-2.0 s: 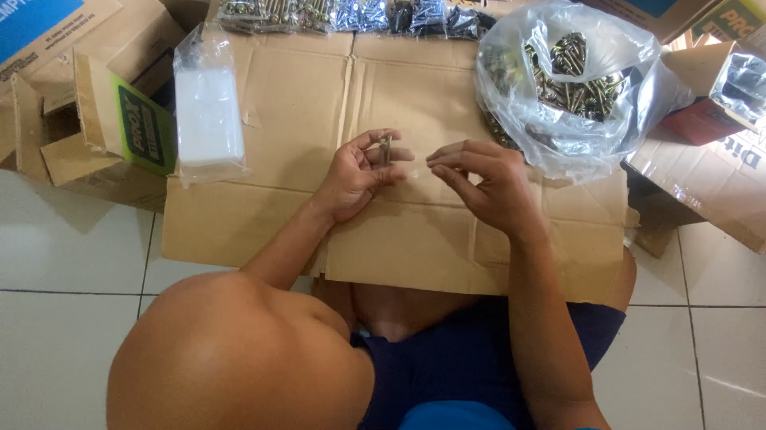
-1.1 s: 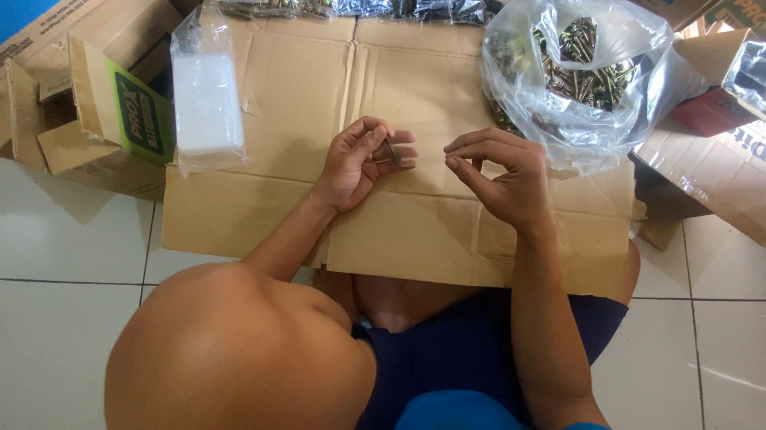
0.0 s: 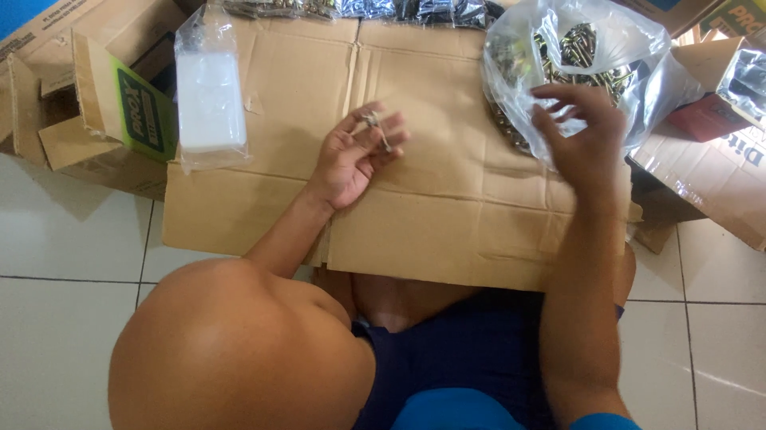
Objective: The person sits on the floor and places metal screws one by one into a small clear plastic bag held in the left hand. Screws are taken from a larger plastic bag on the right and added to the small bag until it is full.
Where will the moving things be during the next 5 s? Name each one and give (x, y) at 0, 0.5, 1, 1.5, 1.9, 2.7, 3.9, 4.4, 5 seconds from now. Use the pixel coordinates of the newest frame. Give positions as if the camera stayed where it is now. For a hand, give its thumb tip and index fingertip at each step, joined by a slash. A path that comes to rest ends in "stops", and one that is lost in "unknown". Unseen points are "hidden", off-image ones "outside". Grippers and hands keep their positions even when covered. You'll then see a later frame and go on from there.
small clear plastic bag of screws: (383, 131) (361, 117) (369, 118) (454, 129) (455, 133) (441, 134) (418, 67) (395, 47) (397, 42)
brass-colored metal screw: hidden hidden hidden (532, 128) (515, 134) (443, 124) hidden hidden hidden
left hand: (378, 135)/(382, 105) (354, 116)/(354, 92) (367, 120)/(364, 96) (454, 127)/(456, 102) (450, 137)/(453, 110) (439, 128)/(445, 115) (417, 54)/(419, 53) (389, 26)/(394, 36) (392, 29)/(400, 27)
right hand: (535, 107)/(537, 94) (587, 78)/(605, 93) (615, 90)/(611, 86) (538, 127)/(552, 117) (530, 139)/(533, 124) (466, 163)/(452, 134) (430, 69)/(421, 60) (402, 66)/(397, 37) (422, 49)/(413, 49)

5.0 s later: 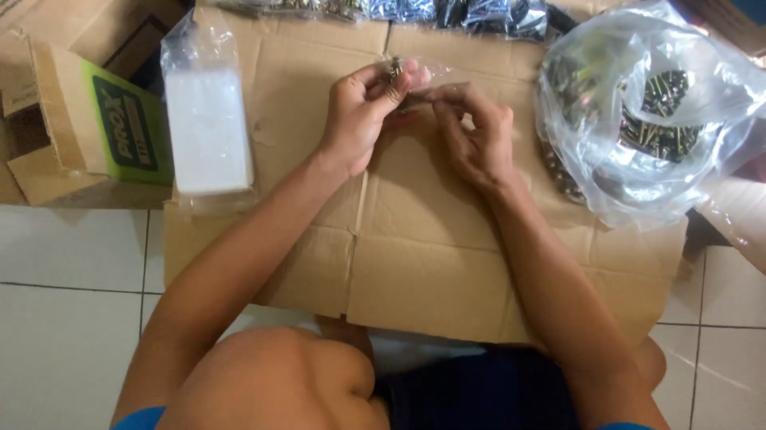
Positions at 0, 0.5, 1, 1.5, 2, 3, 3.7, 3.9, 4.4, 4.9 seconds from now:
small clear plastic bag of screws: (412, 88) (404, 93) (424, 99) (341, 40) (323, 34) (412, 102) (415, 108) stops
brass-colored metal screw: hidden hidden hidden hidden hidden (580, 115) (500, 85) (503, 86) (499, 96) (532, 87)
left hand: (407, 76)/(415, 64) (397, 87)/(409, 71) (411, 82)/(428, 71) (321, 29)/(333, 13) (298, 25)/outside (412, 104)/(412, 65) (411, 102)/(414, 72) (410, 99)/(413, 71) (415, 104)/(418, 77) (413, 100)/(425, 80)
right hand: (441, 100)/(431, 99) (424, 99)/(425, 101) (475, 86)/(473, 93) (655, 129)/(620, 120) (610, 78)/(617, 66) (597, 75)/(642, 27) (525, 96)/(507, 78) (524, 95)/(514, 83) (525, 93)/(514, 86) (563, 78)/(546, 73)

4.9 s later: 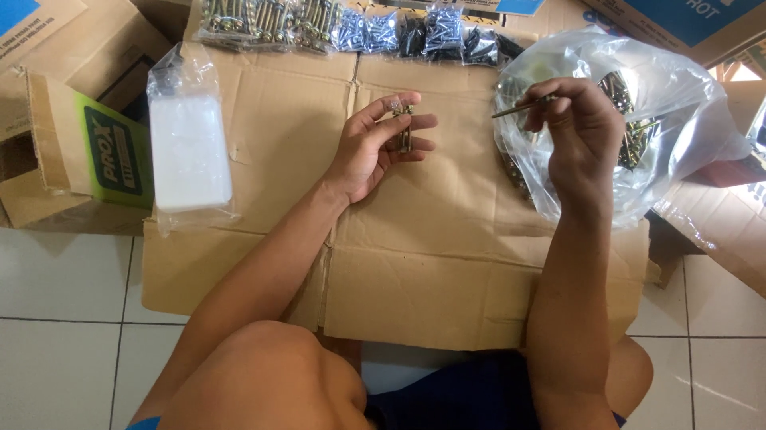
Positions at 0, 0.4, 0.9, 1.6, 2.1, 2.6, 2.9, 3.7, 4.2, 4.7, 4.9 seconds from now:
small clear plastic bag of screws: (410, 127) (416, 127) (418, 130) (415, 133) (420, 135) (419, 128) (423, 134) (399, 118) stops
brass-colored metal screw: (522, 107) (477, 112) (443, 120) (422, 141) (419, 135) hidden hidden hidden hidden hidden hidden
left hand: (407, 119)/(418, 99) (411, 123)/(416, 98) (417, 124)/(422, 106) (416, 126)/(417, 105) (418, 127)/(421, 114) (409, 119)/(401, 68) (415, 125)/(418, 104) (389, 104)/(399, 82) (396, 111)/(399, 84) stops
right hand: (551, 98)/(535, 94) (485, 128)/(494, 111) (451, 138)/(458, 119) (449, 153)/(449, 131) (444, 147)/(436, 148) (465, 131)/(460, 134) (467, 128)/(463, 137) (576, 118)/(561, 115) (600, 139)/(575, 128) (550, 126)/(565, 125) (550, 124)/(569, 125)

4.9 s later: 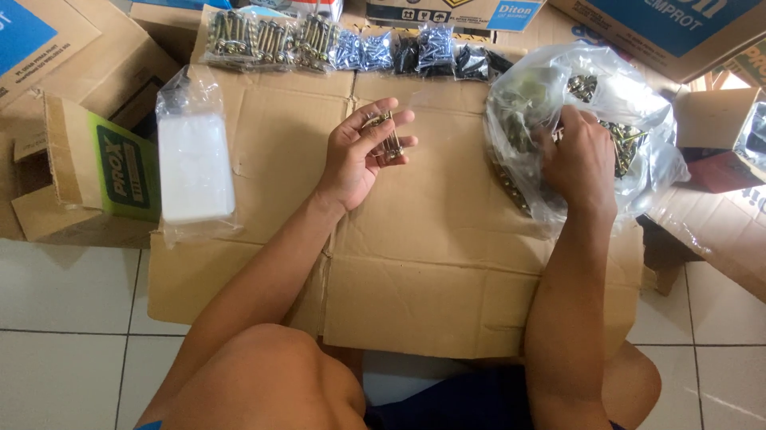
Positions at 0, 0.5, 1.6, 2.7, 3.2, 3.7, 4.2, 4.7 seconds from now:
small clear plastic bag of screws: (391, 131) (393, 133) (402, 140) (402, 139) (413, 148) (411, 149) (411, 150) (390, 128)
brass-colored metal screw: hidden (584, 124) (484, 115) (489, 121) (454, 148) (417, 152) hidden hidden
left hand: (389, 123)/(391, 101) (392, 128)/(395, 106) (402, 136)/(403, 112) (400, 135)/(401, 109) (411, 145)/(412, 116) (415, 157)/(413, 117) (413, 153)/(415, 125) (391, 132)/(391, 105)
right hand: (538, 134)/(557, 135) (580, 114)/(570, 119) (494, 110)/(490, 108) (496, 113)/(511, 98) (469, 137)/(475, 127) (437, 168)/(429, 144) (457, 145)/(440, 142) (551, 136)/(539, 133)

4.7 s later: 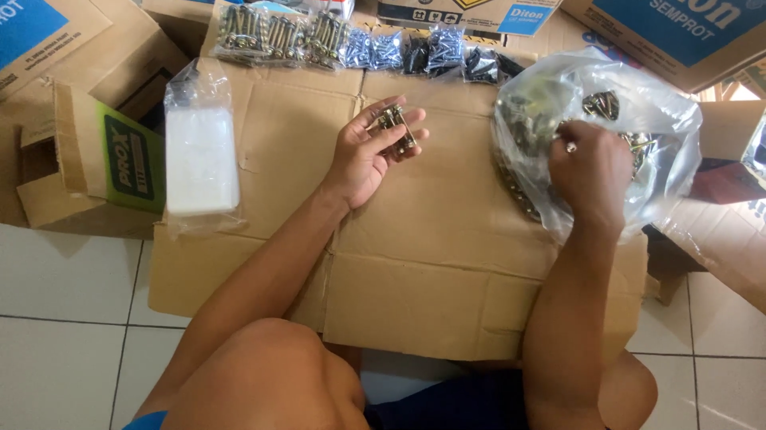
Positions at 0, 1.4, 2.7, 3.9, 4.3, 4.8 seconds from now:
small clear plastic bag of screws: (400, 127) (401, 130) (403, 134) (407, 137) (408, 139) (411, 142)
brass-colored metal screw: hidden (554, 139) (567, 124) (554, 111) (492, 127) (494, 121)
left hand: (401, 131)/(402, 103) (402, 136)/(405, 102) (401, 131)/(407, 105) (407, 135)/(414, 112) stops
right hand: (561, 140)/(549, 137) (542, 142)/(529, 134) (575, 113)/(575, 121) (540, 105)/(547, 104) (503, 120)/(516, 106) (496, 125)/(504, 118)

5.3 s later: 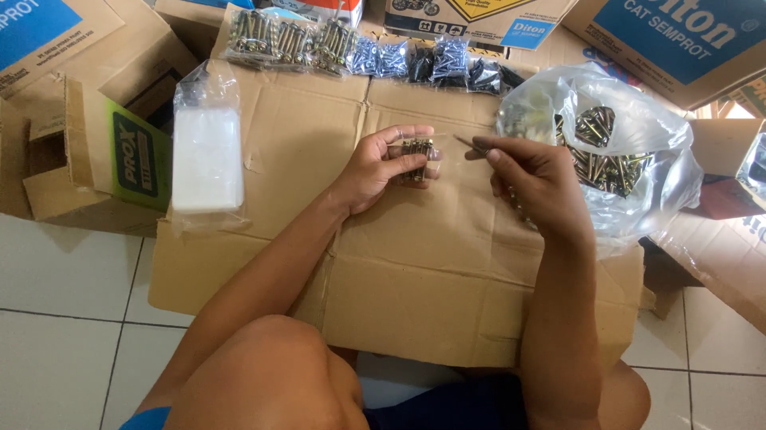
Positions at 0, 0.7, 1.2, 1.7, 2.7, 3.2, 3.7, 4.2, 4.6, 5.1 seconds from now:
small clear plastic bag of screws: (423, 159) (420, 158) (421, 159) (421, 153) (409, 145) (414, 150) stops
brass-colored metal screw: (472, 146) (437, 152) (430, 159) (427, 151) hidden hidden hidden hidden hidden hidden
brass-colored metal screw: hidden hidden hidden hidden hidden hidden (566, 143) (577, 121) (581, 120) (551, 120)
left hand: (425, 158)/(429, 130) (426, 157)/(430, 130) (427, 164)/(432, 131) (424, 153)/(428, 132) (417, 149)/(417, 115) (415, 145)/(421, 121) (415, 141)/(420, 119) (413, 144)/(419, 123) (413, 144)/(421, 124) (411, 139)/(417, 119)
right hand: (491, 155)/(479, 141) (463, 177)/(450, 153) (449, 173)/(444, 178) (462, 158)/(466, 159) (613, 146)/(570, 160) (549, 154)/(547, 135) (552, 142)/(556, 134) (567, 119)/(568, 122) (574, 116)/(578, 127) (558, 123)/(556, 115)

